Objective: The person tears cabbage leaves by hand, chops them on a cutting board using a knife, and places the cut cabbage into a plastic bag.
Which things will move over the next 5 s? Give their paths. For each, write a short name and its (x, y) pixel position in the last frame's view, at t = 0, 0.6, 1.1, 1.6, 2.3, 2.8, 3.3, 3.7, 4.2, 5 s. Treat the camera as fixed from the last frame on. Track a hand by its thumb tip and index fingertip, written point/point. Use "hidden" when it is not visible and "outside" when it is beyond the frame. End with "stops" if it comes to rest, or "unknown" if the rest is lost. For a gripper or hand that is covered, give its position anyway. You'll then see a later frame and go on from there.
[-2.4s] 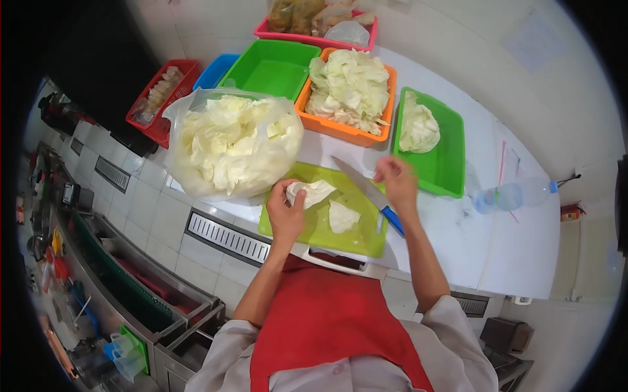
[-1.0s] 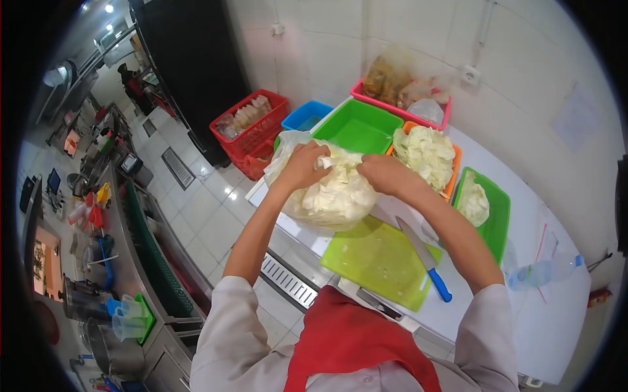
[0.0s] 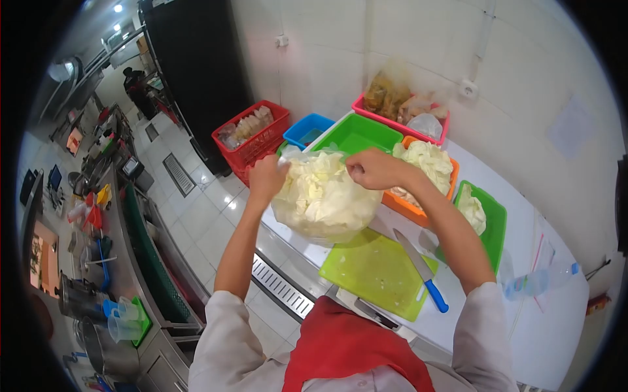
blue-handled kitchen knife: (421, 268) (421, 268) (421, 268) (421, 268) (421, 268) (419, 265) (391, 278) (387, 277) (385, 291) (374, 285)
pale cabbage leaf: (472, 213) (472, 213) (472, 213) (472, 218) (436, 248) (383, 275) (389, 266) (385, 264) (386, 270) (376, 268)
left hand: (279, 152)/(272, 149) (293, 139)/(301, 138) (311, 200)/(308, 178) (334, 222)/(328, 195) (418, 236)/(419, 215) (373, 256)/(377, 249) (383, 254)/(383, 251) (376, 254)/(378, 250) (367, 256)/(374, 245) (355, 263)/(357, 249)
right hand: (357, 168)/(359, 170) (288, 196)/(284, 182) (287, 177)/(287, 166) (473, 207)/(477, 209) (452, 235)/(453, 225) (424, 294)/(430, 278) (388, 307)/(395, 303) (382, 304)/(390, 298) (388, 328)/(393, 318) (374, 308)/(379, 301)

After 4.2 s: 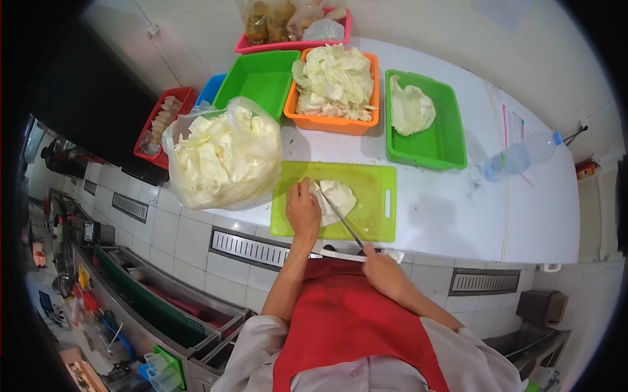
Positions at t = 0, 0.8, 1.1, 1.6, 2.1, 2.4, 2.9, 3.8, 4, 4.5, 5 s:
blue-handled kitchen knife: (344, 223) (327, 225) (351, 251) (356, 179) (316, 160) (316, 160) (316, 160) (354, 174) (341, 172) (356, 183) (356, 183)
pale cabbage leaf: (335, 201) (322, 203) (325, 206) (333, 205) (313, 191) (335, 204) (335, 204) (318, 203) (302, 219) hidden hidden
cabbage stem piece: hidden hidden (300, 208) (274, 230) (246, 244) (256, 227) (349, 44) hidden hidden hidden hidden
left hand: (308, 194)/(309, 180) (299, 207)/(293, 192) (295, 207)/(290, 192) (265, 206)/(271, 198) (228, 223)/(226, 213) (245, 216)/(240, 206) (310, 190)/(301, 173) (311, 197)/(306, 194) (297, 209)/(284, 212) (168, 153)/(161, 156) (169, 152)/(161, 149)
right hand: (367, 262)/(368, 249) (341, 248)/(343, 238) (390, 289)/(392, 277) (365, 202)/(372, 193) (310, 184)/(306, 177) (210, 148)/(191, 137) (357, 49)/(358, 35) (372, 204)/(370, 184) (348, 200)/(349, 177) (189, 146)/(171, 132) (179, 145)/(178, 130)

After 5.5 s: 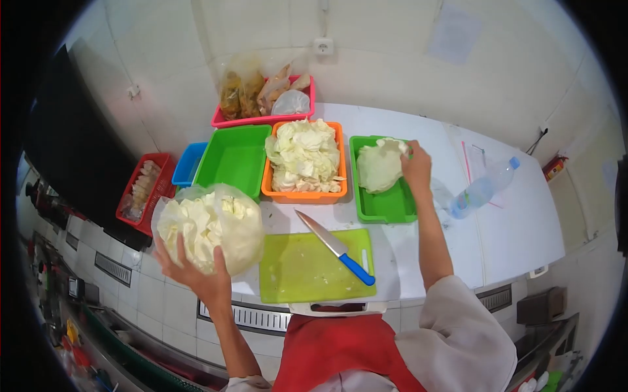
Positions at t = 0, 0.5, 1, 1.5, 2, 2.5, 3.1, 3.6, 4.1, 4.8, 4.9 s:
blue-handled kitchen knife: (335, 246) (335, 246) (337, 253) (320, 272) (319, 266) (320, 259) (320, 257) (336, 267) (341, 289) (355, 309) (363, 312)
large pale cabbage leaf: (381, 165) (314, 277) (311, 263) (311, 264) (311, 253) (312, 249) (316, 253) (320, 259) stops
left hand: (217, 246)/(184, 227) (293, 251)/(295, 242) (280, 244)/(282, 237) (289, 247)/(288, 240) (283, 248)/(285, 241) (281, 249)/(285, 242) (281, 247)/(287, 240) (301, 258)/(284, 235) (284, 263)/(279, 246) (285, 266)/(274, 253) (285, 267)/(274, 253)
right hand: (400, 157)/(408, 140) (323, 250)/(315, 223) (352, 273)/(346, 251) (332, 290)/(336, 285) (333, 279)/(337, 277) (336, 271)/(339, 266) (330, 262)/(333, 256) (353, 277)/(352, 272) (356, 304)/(361, 298) (377, 323)/(382, 319) (386, 327)/(391, 321)

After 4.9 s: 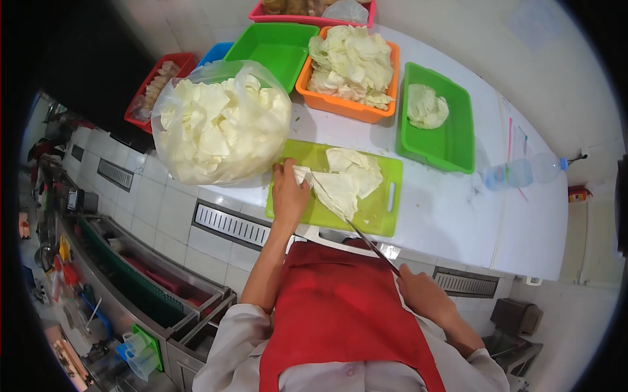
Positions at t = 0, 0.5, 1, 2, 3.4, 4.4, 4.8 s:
blue-handled kitchen knife: (381, 255) (377, 244) (391, 233) (378, 231) (395, 198) stops
large pale cabbage leaf: (342, 181) (349, 179) (359, 176) (359, 169) stops
cabbage stem trimming: (303, 175) (287, 185) (287, 185) (287, 185) (287, 185) (287, 185) (319, 181)
left hand: (304, 180)/(295, 161) (329, 206)/(324, 200) (338, 196)/(346, 187) (338, 204)/(342, 194) (328, 195)/(332, 183) (250, 146)/(259, 123) (303, 168)/(310, 165)
right hand: (400, 280)/(406, 275) (392, 262)/(399, 256) (402, 257)/(408, 255) (390, 254)/(393, 246) (394, 218)/(399, 210) stops

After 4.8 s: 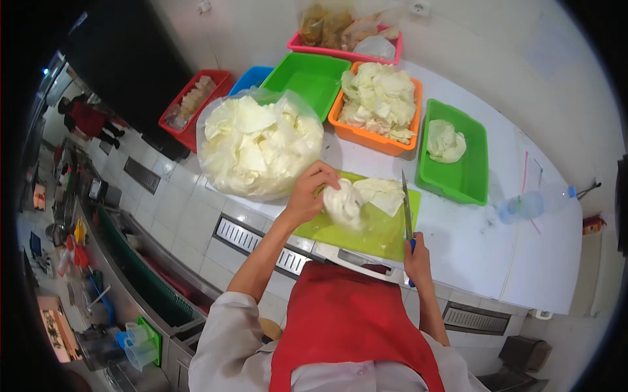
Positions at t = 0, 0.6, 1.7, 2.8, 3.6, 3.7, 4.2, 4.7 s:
blue-handled kitchen knife: (408, 223) (407, 228) (404, 236) (359, 225) (385, 240) (373, 231) (379, 223) (389, 210)
large pale cabbage leaf: (382, 195) (382, 195) (375, 196) (364, 204) (355, 207) (354, 206) (348, 202) (365, 204)
cabbage stem trimming: (343, 204) (343, 68) hidden hidden hidden hidden hidden hidden
left hand: (330, 191)/(337, 189) (351, 57)/(335, 48) (351, 191)/(353, 180) (345, 220)/(345, 201) (330, 217)/(325, 198) (329, 216)/(324, 199) (329, 214)/(326, 202) (361, 212)/(356, 190)
right hand: (408, 240)/(412, 236) (408, 245)/(413, 241) (407, 252)/(411, 248) (366, 255)/(368, 246) (395, 265)/(401, 258) (382, 252)/(387, 245) (385, 241)/(391, 234) (386, 233)/(395, 212)

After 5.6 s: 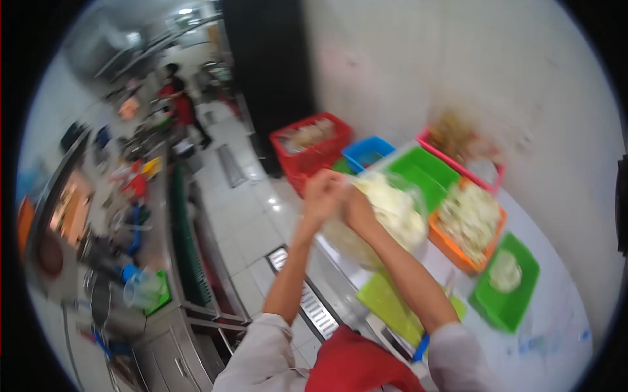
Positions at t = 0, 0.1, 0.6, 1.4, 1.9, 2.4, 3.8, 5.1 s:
blue-handled kitchen knife: (435, 323) (435, 323) (435, 323) (435, 323) (435, 323) (435, 323) (418, 311) (415, 374)
round pale cabbage leaf: (504, 271) (504, 271) (504, 271) (508, 279) (507, 279) (460, 297) (419, 297) (413, 305)
left hand: (340, 181)/(340, 178) (344, 183)/(345, 179) (346, 219)/(325, 192) (406, 297)/(397, 271) (408, 293)/(405, 283) (465, 279)/(472, 258) (412, 277)/(420, 270) (401, 280)/(406, 271)
right hand: (339, 194)/(336, 190) (334, 189)/(329, 188) (499, 226)/(496, 220) (515, 281)/(521, 277) (518, 275)/(524, 270) (476, 280)/(475, 260) (414, 333)/(421, 328) (421, 387)/(427, 381)

